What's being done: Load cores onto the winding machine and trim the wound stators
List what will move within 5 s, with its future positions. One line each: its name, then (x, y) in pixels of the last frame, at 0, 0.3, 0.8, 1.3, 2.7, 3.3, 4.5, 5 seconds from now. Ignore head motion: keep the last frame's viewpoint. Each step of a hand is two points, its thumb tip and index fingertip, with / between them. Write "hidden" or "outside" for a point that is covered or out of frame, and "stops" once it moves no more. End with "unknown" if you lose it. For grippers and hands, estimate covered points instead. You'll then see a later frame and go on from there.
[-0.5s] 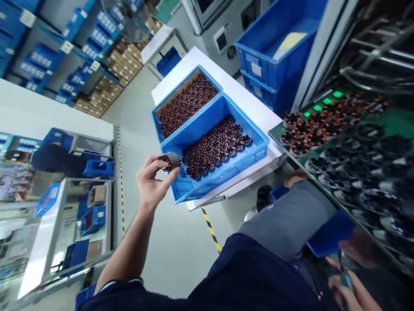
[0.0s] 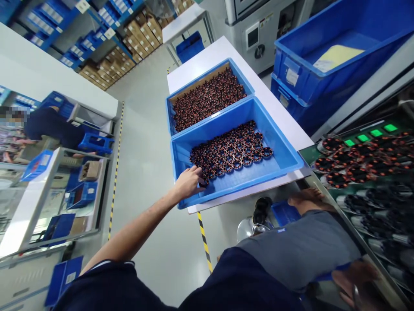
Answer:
copper-wound stator: (328, 145) (328, 145) (328, 145) (327, 142) outside outside (336, 266) (209, 180)
left hand: (205, 188)/(205, 186) (199, 189)/(196, 187) (274, 161)/(274, 154) (321, 150)/(330, 141) outside outside (357, 304)/(323, 264) (211, 187)/(210, 186)

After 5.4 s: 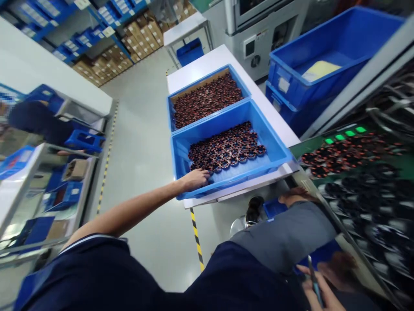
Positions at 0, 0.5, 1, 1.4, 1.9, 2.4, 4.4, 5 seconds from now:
teal-handled wire cutters: outside (323, 300) outside outside outside outside hidden hidden
copper-wound stator: (307, 159) (300, 152) (321, 127) outside outside outside (205, 169) (207, 179)
left hand: (204, 185)/(200, 187) (296, 161)/(305, 155) (343, 163)/(319, 141) outside outside outside (213, 172)/(210, 170) (208, 186)/(205, 181)

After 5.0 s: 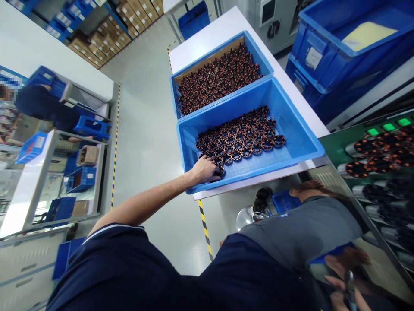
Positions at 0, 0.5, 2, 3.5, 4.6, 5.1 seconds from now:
teal-handled wire cutters: hidden (347, 299) hidden outside (343, 295) (317, 280)
copper-wound stator: (353, 169) (353, 169) outside outside (235, 167) (226, 171)
left hand: (219, 178)/(216, 173) (221, 169)/(215, 169) outside outside (232, 171)/(242, 169) (220, 176)/(230, 176)

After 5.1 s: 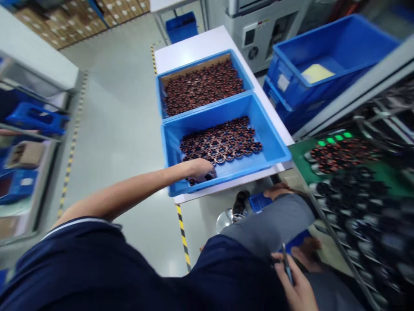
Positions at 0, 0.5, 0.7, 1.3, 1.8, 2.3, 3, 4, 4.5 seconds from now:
teal-handled wire cutters: (287, 265) (307, 294) outside outside outside outside outside outside outside
copper-wound stator: (312, 155) (309, 148) (310, 146) outside outside outside (372, 306) (371, 308) (323, 235)
left hand: (204, 178)/(213, 178) (304, 158)/(317, 153) (308, 156)/(308, 154) outside outside outside outside outside (345, 263)/(328, 245)
right hand: (273, 261)/(272, 256) (298, 287)/(285, 275) (313, 309)/(296, 294) outside outside outside outside outside outside/(331, 302)

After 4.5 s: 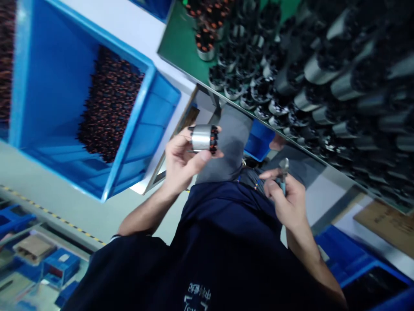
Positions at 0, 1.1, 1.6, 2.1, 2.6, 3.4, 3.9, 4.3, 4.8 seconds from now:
teal-handled wire cutters: (283, 175) hidden hidden (264, 174) (259, 179) (363, 221) (350, 229) (356, 228) (352, 198)
copper-wound stator: (204, 139) (130, 154) (125, 154) (114, 157) hidden hidden hidden hidden hidden
copper-wound stator: (206, 44) (206, 44) (206, 44) (206, 44) (206, 44) (259, 166) (264, 176) (270, 182) (259, 172)
left hand: (210, 156)/(209, 146) (135, 158)/(130, 156) (128, 156)/(128, 156) (123, 161)/(127, 159) (172, 69)/(176, 36) (282, 196)/(262, 180) (292, 208)/(262, 187) (285, 204)/(275, 189) (276, 195)/(260, 183)

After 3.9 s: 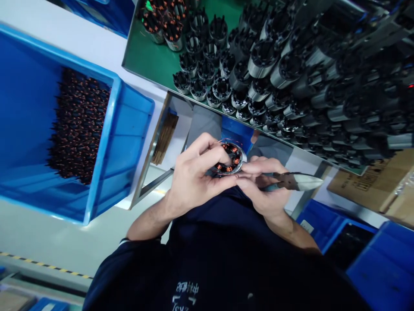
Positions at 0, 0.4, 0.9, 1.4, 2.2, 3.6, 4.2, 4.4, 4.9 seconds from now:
teal-handled wire cutters: (289, 181) (294, 181) (290, 159) (279, 161) (246, 173) (218, 173) (232, 177) (245, 180) (275, 165)
copper-wound stator: (228, 158) (237, 163) (225, 156) (220, 147) (228, 152) (113, 160) hidden hidden hidden
copper-wound stator: (153, 25) (153, 25) (153, 25) (153, 25) (153, 25) (153, 25) (153, 25) (148, 24) (207, 152)
left hand: (251, 179)/(228, 168) (251, 179)/(241, 168) (240, 172)/(227, 165) (223, 153)/(229, 151) (247, 162)/(244, 151) (112, 169)/(123, 163) (148, 52)/(149, 17) (152, 39)/(155, 35) (227, 170)/(208, 160)
right hand: (233, 178)/(239, 170) (242, 173)/(246, 172) (263, 179)/(265, 184) (257, 171)/(251, 167) (233, 176)/(228, 181) (207, 184)/(213, 176) (219, 181)/(222, 176) (232, 182)/(233, 178) (234, 164)/(231, 155)

